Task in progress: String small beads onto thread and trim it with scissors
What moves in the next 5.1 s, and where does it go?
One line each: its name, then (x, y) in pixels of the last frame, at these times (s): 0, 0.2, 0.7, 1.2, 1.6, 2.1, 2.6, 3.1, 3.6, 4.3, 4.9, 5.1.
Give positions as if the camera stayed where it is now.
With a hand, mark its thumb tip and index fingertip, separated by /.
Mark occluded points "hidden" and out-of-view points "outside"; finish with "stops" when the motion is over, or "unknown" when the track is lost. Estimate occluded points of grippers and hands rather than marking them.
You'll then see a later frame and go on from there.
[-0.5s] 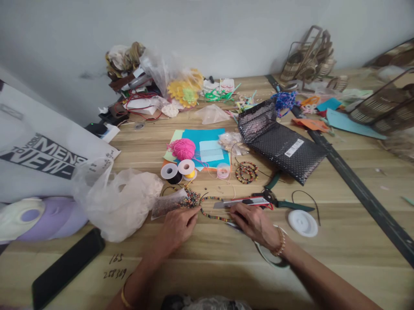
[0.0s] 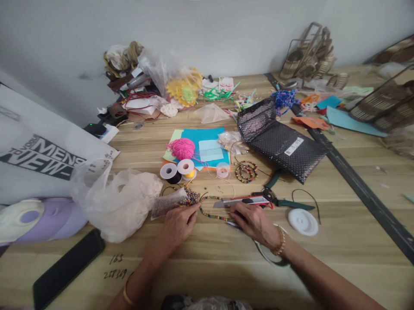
thread strung with small multicolored beads: (203, 213) (203, 213) (203, 215) (204, 216) (206, 218) (207, 218) (208, 218) (208, 218) (210, 218) (213, 217) stops
left hand: (194, 212)/(201, 204) (194, 213)/(201, 205) (196, 213)/(203, 208) (197, 212)/(205, 203) (198, 210)/(205, 202) (198, 210)/(206, 201) (199, 210)/(207, 198) (198, 211)/(207, 199) (199, 212)/(209, 200) (212, 201)/(214, 200) stops

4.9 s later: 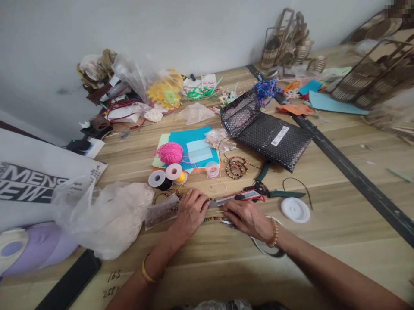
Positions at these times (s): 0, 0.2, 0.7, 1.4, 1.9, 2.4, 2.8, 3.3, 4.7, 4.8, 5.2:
thread strung with small multicolored beads: (208, 219) (208, 219) (209, 219) (207, 220) (217, 219) (218, 215) (214, 214) hidden (190, 211) (190, 211) (195, 212)
left hand: (207, 202)/(209, 201) (208, 202)/(209, 201) (211, 203)/(214, 200) (206, 203)/(208, 201) (222, 220)/(223, 220) (217, 216)/(220, 220) (209, 214)/(211, 217) (202, 207)/(206, 209) (192, 199)/(191, 202) stops
right hand: (226, 213)/(226, 216) (226, 213)/(225, 216) (225, 213)/(225, 216) (223, 212)/(228, 218) (225, 213)/(228, 218) (224, 212)/(226, 214) (215, 218)/(215, 214) (209, 208)/(209, 211) (198, 213)/(194, 210) (200, 213)/(195, 213) (209, 201)/(206, 202)

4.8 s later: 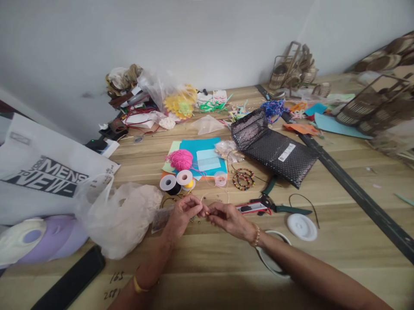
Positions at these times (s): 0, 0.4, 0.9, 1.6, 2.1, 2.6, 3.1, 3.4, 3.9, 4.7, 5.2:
thread strung with small multicolored beads: (200, 217) (203, 218) (203, 218) (199, 209) (204, 220) (208, 215) (206, 216) (204, 215) (206, 215) (213, 197) (214, 198)
left hand: (203, 206)/(201, 208) (203, 209)/(200, 212) (201, 209)/(198, 211) (180, 199)/(181, 200) (206, 200)/(203, 201) (215, 202)/(212, 203) (214, 204)/(210, 205) (214, 204)/(209, 205) (216, 204)/(210, 205) (197, 189)/(193, 190) (198, 188)/(196, 190)
right hand: (208, 219)/(204, 219) (217, 209)/(214, 210) (223, 207)/(221, 210) (226, 190)/(225, 192) (218, 201)/(221, 203) (216, 201)/(217, 203) (215, 201)/(219, 205) (220, 199)/(221, 202) (218, 200)/(216, 206) (236, 177)/(237, 180) (243, 170)/(243, 173)

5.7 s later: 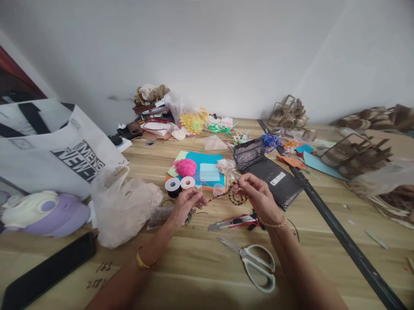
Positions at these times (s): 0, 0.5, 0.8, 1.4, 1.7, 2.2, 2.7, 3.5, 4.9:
thread strung with small multicolored beads: (217, 196) (219, 194) (221, 207) (216, 214) (211, 208) (214, 215) (206, 217) stops
left hand: (204, 194)/(201, 198) (206, 198)/(203, 200) (209, 201)/(206, 204) (208, 200)/(205, 203) (209, 199)/(205, 203) (212, 205)/(209, 207) (215, 207)/(212, 210) (215, 206)/(211, 208) (211, 199)/(206, 201)
right hand: (241, 183)/(240, 186) (243, 184)/(241, 186) (242, 185)/(241, 188) (230, 194)/(230, 198) (226, 196)/(226, 202) (223, 198)/(221, 202) (217, 198)/(218, 202) (215, 206)/(214, 209) (223, 200)/(223, 203)

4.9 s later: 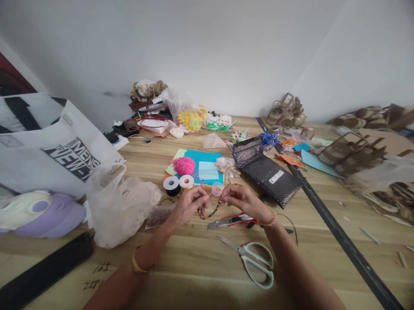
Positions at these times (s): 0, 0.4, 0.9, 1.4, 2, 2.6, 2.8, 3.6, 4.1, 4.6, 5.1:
thread strung with small multicolored beads: (208, 216) (206, 217) (207, 217) (207, 217) (211, 206) (216, 208) (217, 208) (217, 209) (217, 207) (216, 213) (212, 216)
left hand: (210, 198)/(205, 200) (217, 203)/(212, 207) (215, 208)/(212, 211) (216, 210)/(213, 211) (208, 198)/(205, 201) (208, 197)/(201, 189) (207, 196)/(202, 194) (213, 203)/(217, 203) (212, 203)/(219, 203) (219, 214)/(220, 217) (217, 209)/(220, 212)
right hand: (222, 199)/(223, 201) (217, 205)/(217, 207) (217, 209)/(216, 211) (218, 205)/(219, 212) (223, 198)/(223, 202) (233, 190)/(232, 195) (232, 190)/(232, 194) (231, 194)/(229, 199) (228, 198)/(229, 203) (223, 196)/(224, 201) (218, 201)/(220, 206)

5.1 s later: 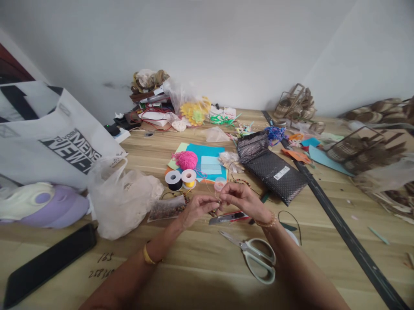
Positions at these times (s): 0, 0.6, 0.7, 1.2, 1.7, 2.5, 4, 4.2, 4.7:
thread strung with small multicolored beads: (214, 212) (209, 212) (209, 212) (208, 212) (214, 200) (214, 211) (212, 209) (212, 210) (214, 203)
left hand: (220, 205)/(223, 208) (218, 203)/(216, 208) (218, 203)/(216, 208) (218, 204)/(215, 210) (212, 195)/(216, 194) (209, 193)/(207, 188) (218, 201)/(209, 197) (219, 202)/(211, 199) (221, 207)/(217, 200)
right hand: (221, 197)/(223, 202) (223, 194)/(221, 195) (222, 196)/(218, 193) (218, 201)/(216, 206) (230, 190)/(229, 192) (233, 191)/(234, 193) (215, 203)/(216, 204) (216, 200)/(218, 207) (220, 192)/(222, 198)

